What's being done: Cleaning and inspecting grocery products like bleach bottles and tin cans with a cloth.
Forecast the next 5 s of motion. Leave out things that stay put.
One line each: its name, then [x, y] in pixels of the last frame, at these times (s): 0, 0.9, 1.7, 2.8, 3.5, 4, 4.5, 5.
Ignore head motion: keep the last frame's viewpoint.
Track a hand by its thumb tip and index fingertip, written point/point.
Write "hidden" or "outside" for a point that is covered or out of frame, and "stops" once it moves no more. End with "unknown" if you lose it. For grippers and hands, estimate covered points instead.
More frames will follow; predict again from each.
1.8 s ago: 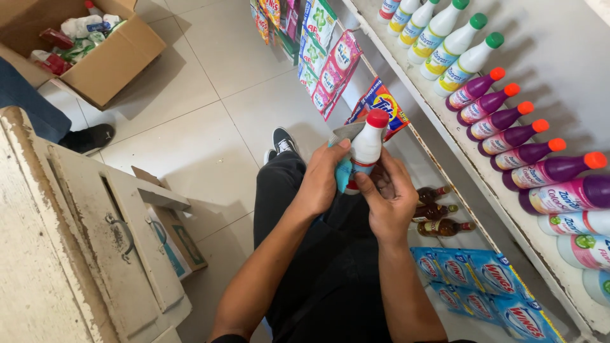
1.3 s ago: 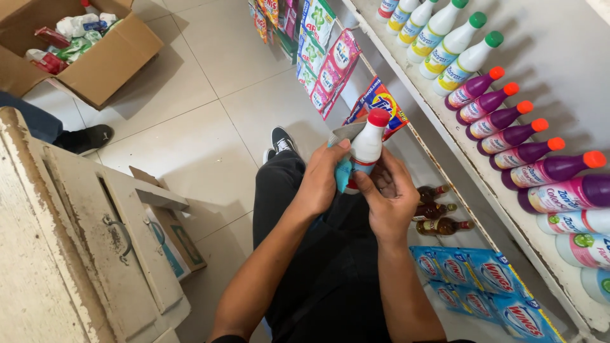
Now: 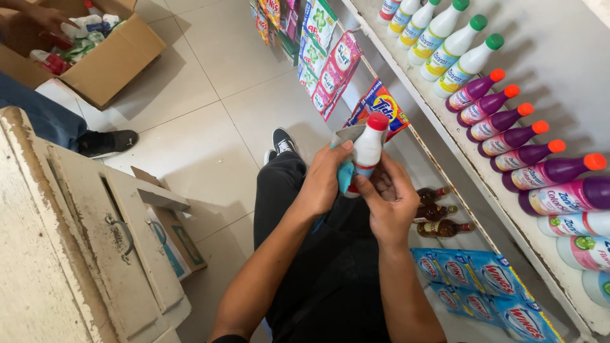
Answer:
left hand: [347, 139]/[350, 160] [350, 139]/[349, 165] [352, 137]/[350, 168] [346, 144]/[358, 152] [348, 140]/[346, 168] [345, 142]/[348, 162] [348, 141]/[344, 171] [348, 139]/[347, 172]

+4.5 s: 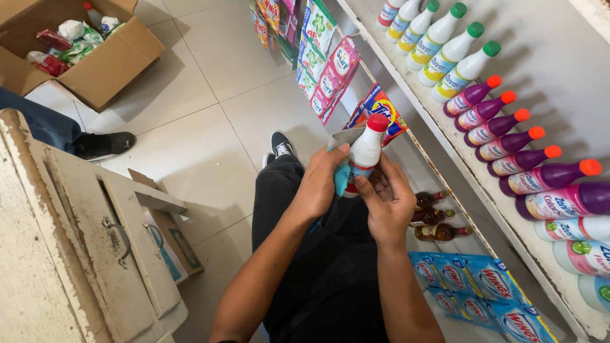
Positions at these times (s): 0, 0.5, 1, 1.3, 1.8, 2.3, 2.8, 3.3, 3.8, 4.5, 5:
left hand: [348, 143]/[344, 173] [348, 141]/[347, 174] [345, 147]/[357, 159] [351, 142]/[350, 173] [351, 143]/[350, 172] [349, 143]/[349, 169] [348, 143]/[347, 170] [348, 141]/[346, 173] [344, 144]/[349, 164] [344, 150]/[359, 149] [337, 156]/[345, 152]

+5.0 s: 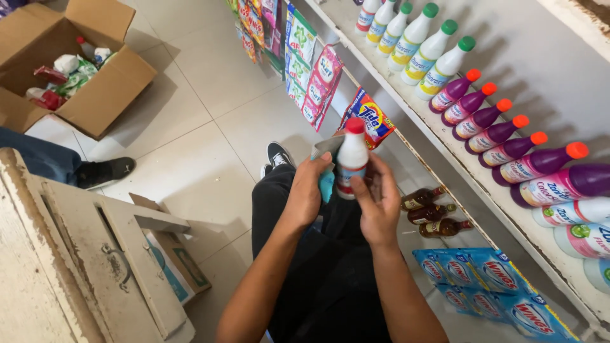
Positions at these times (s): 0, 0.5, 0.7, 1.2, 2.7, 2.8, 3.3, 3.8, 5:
left hand: [324, 165]/[333, 160] [324, 158]/[341, 152] [325, 158]/[342, 150] [331, 160]/[350, 141] [332, 155]/[342, 122] [334, 157]/[346, 125] [329, 156]/[337, 123] [334, 158]/[341, 124] [338, 165]/[348, 134]
right hand: [351, 180]/[366, 153] [339, 183]/[359, 156] [340, 182]/[360, 156] [352, 177]/[365, 154] [347, 174]/[360, 149] [352, 170]/[364, 146] [349, 171]/[361, 146] [350, 173]/[363, 149] [354, 176]/[367, 151]

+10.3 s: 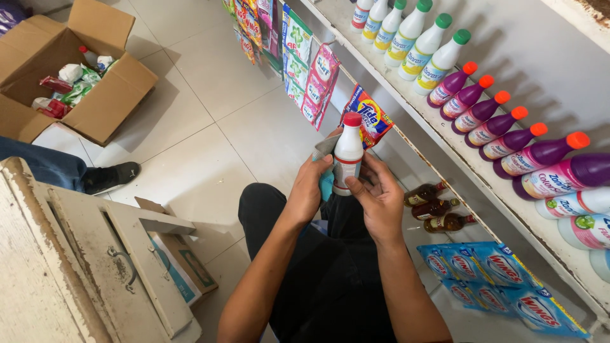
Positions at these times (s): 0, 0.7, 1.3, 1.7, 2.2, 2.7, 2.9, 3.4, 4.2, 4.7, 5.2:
small white bleach bottle with red cap: [348, 153] [348, 154] [346, 153] [345, 153] [347, 156] [355, 159] [357, 155] [352, 126] [320, 87] [331, 10] outside
grey and blue cleaning cloth: [325, 166] [324, 165] [324, 166] [322, 166] [322, 167] [335, 175] [333, 178] [322, 153] [290, 108] [298, 142] [301, 149]
left hand: [332, 162]/[344, 131] [331, 162]/[343, 131] [331, 162]/[342, 131] [330, 161]/[341, 131] [326, 160]/[342, 131] [341, 170]/[348, 138] [339, 168]/[346, 144] [322, 141]/[334, 143] [283, 101]/[301, 83] [292, 126]/[296, 131] [290, 140]/[303, 141]
right hand: [343, 179]/[359, 151] [342, 179]/[359, 152] [342, 179]/[358, 152] [341, 179]/[357, 152] [340, 181]/[355, 153] [341, 177]/[353, 156] [345, 168]/[359, 148] [347, 129]/[359, 112] [330, 74]/[331, 68] outside outside

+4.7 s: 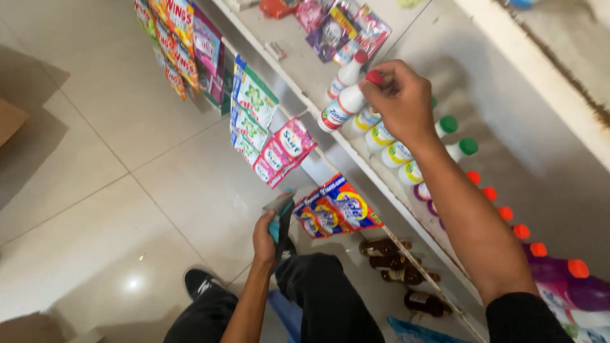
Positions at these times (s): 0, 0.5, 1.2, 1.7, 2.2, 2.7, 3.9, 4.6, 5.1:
small white bleach bottle with red cap: [348, 103] [340, 57] [339, 73] [335, 80] stops
grey and blue cleaning cloth: [280, 224] [284, 232] [291, 238] stops
left hand: [275, 208]/[275, 207] [271, 223]/[284, 220] [287, 232]/[305, 219] [284, 235]/[301, 231] [282, 233]/[295, 239] stops
right hand: [364, 86]/[368, 76] [353, 45]/[358, 35] [346, 56]/[355, 47] [341, 62]/[350, 55] [341, 61]/[350, 60] [346, 64]/[352, 54] [346, 67]/[349, 59] stops

